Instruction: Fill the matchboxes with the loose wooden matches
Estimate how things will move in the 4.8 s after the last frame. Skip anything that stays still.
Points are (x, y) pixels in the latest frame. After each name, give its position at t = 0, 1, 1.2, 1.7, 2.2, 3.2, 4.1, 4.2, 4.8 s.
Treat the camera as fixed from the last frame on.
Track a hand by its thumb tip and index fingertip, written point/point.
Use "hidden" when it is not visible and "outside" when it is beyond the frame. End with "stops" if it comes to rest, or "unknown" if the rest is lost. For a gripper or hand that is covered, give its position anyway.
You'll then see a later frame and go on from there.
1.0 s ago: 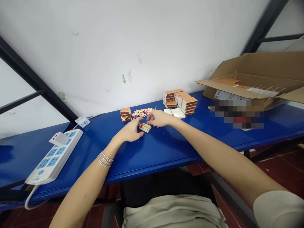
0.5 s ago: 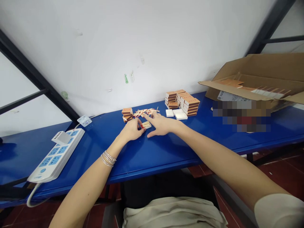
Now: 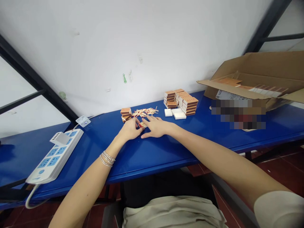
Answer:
white matchbox tray with matches: (143, 125) (146, 123) (146, 124) (146, 123) (147, 121) (145, 122) (147, 124) (147, 124) (146, 115)
left hand: (144, 128)/(140, 125) (136, 130)/(140, 120) (136, 130)/(140, 120) (137, 130)/(140, 120) (145, 129)/(145, 119) (145, 128)/(143, 121) (142, 124)/(140, 112) (135, 118)/(133, 108) (132, 112)/(126, 103)
right hand: (141, 138)/(142, 119) (146, 127)/(144, 118) (147, 126)/(146, 119) (147, 126)/(149, 126) (148, 123)/(148, 124) (150, 120)/(147, 119) (146, 128)/(144, 120) (147, 130)/(144, 120) (146, 121)/(143, 111)

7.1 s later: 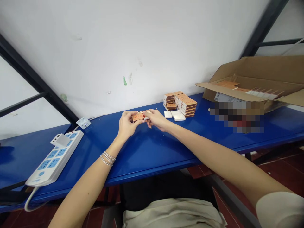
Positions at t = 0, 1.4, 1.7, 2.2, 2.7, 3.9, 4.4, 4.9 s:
left hand: (143, 120)/(138, 113) (148, 123)/(142, 119) (148, 122)/(142, 116) (148, 123)/(142, 117) (148, 123)/(143, 118) (149, 121)/(145, 121) stops

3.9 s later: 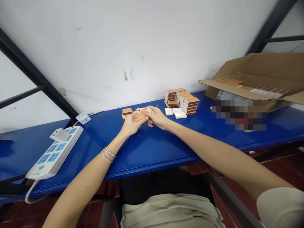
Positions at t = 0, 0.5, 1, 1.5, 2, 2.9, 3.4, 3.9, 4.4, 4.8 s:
white matchbox tray with matches: (146, 113) (146, 113) (146, 113) (146, 114) (140, 111) (142, 114) (146, 117) (142, 114) (145, 114) (147, 112)
orange matchbox sleeve: (139, 117) (137, 117) (137, 117) (139, 128) stops
left hand: (149, 118)/(146, 117) (148, 119)/(145, 117) (147, 119)/(144, 118) (147, 124)/(141, 117) (145, 117)/(142, 109) (145, 121)/(143, 111) (149, 123)/(146, 112) (148, 122)/(138, 113) (138, 122)/(136, 112) (141, 121)/(144, 111)
right hand: (140, 111)/(144, 111) (142, 111)/(143, 112) (143, 111)/(144, 111) (144, 110)/(144, 112) (143, 109)/(140, 112) (144, 110)/(143, 111) (143, 112)/(142, 114) (141, 118)/(143, 113) (144, 118)/(147, 113) (145, 116)/(148, 112)

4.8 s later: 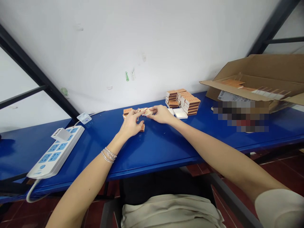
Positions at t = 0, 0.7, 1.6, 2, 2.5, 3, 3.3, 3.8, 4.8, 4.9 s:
white matchbox tray with matches: (148, 113) (148, 113) (148, 113) (148, 113) (147, 113) (144, 115) (150, 122) (153, 127) stops
orange matchbox sleeve: (143, 128) (143, 128) hidden hidden (140, 126) (138, 124) (139, 123) (137, 124) hidden hidden
left hand: (142, 122)/(145, 112) (144, 123)/(145, 112) (146, 124)/(148, 110) (147, 124)/(147, 110) (145, 130)/(140, 112) (145, 127)/(140, 112) (144, 126)/(142, 114) (141, 128)/(142, 119) (152, 132)/(152, 124) (151, 133)/(152, 124)
right hand: (146, 117)/(149, 112) (146, 116)/(148, 112) (145, 116)/(145, 112) (145, 115)/(146, 112) (147, 116)/(149, 111) (144, 119)/(144, 114) (152, 126)/(150, 122) (153, 117)/(155, 117) (157, 126)/(157, 126) (157, 124)/(157, 125)

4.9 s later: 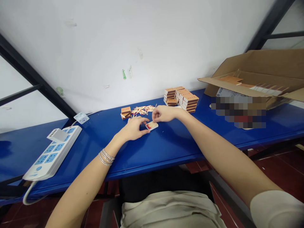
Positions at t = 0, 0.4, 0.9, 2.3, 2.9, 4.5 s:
white matchbox tray with matches: (152, 126) (152, 127) (154, 127) (152, 128) (153, 128) (142, 121)
left hand: (149, 131)/(150, 122) (144, 129)/(151, 124) (146, 130)/(150, 127) (140, 120)/(141, 121) (148, 125)/(148, 126) (139, 125)/(135, 123)
right hand: (155, 123)/(155, 123) (158, 132)/(152, 123) (154, 131)/(152, 124) (149, 132)/(147, 124) (153, 126)/(154, 124) (144, 124)/(142, 124)

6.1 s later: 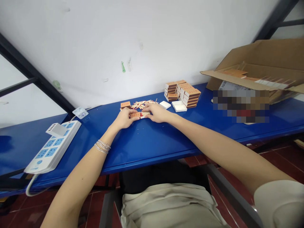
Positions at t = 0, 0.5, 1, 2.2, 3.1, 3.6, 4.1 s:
left hand: (139, 118)/(137, 112) (141, 116)/(137, 115) (140, 117)/(139, 114) (143, 119)/(142, 115) (144, 120)/(142, 113) (144, 119)/(143, 113) (146, 121)/(140, 110)
right hand: (145, 116)/(142, 116) (144, 117)/(142, 115) (146, 118)/(143, 115) (144, 114)/(143, 111) (146, 116)/(145, 111) (147, 111)/(142, 109) (146, 116)/(143, 113)

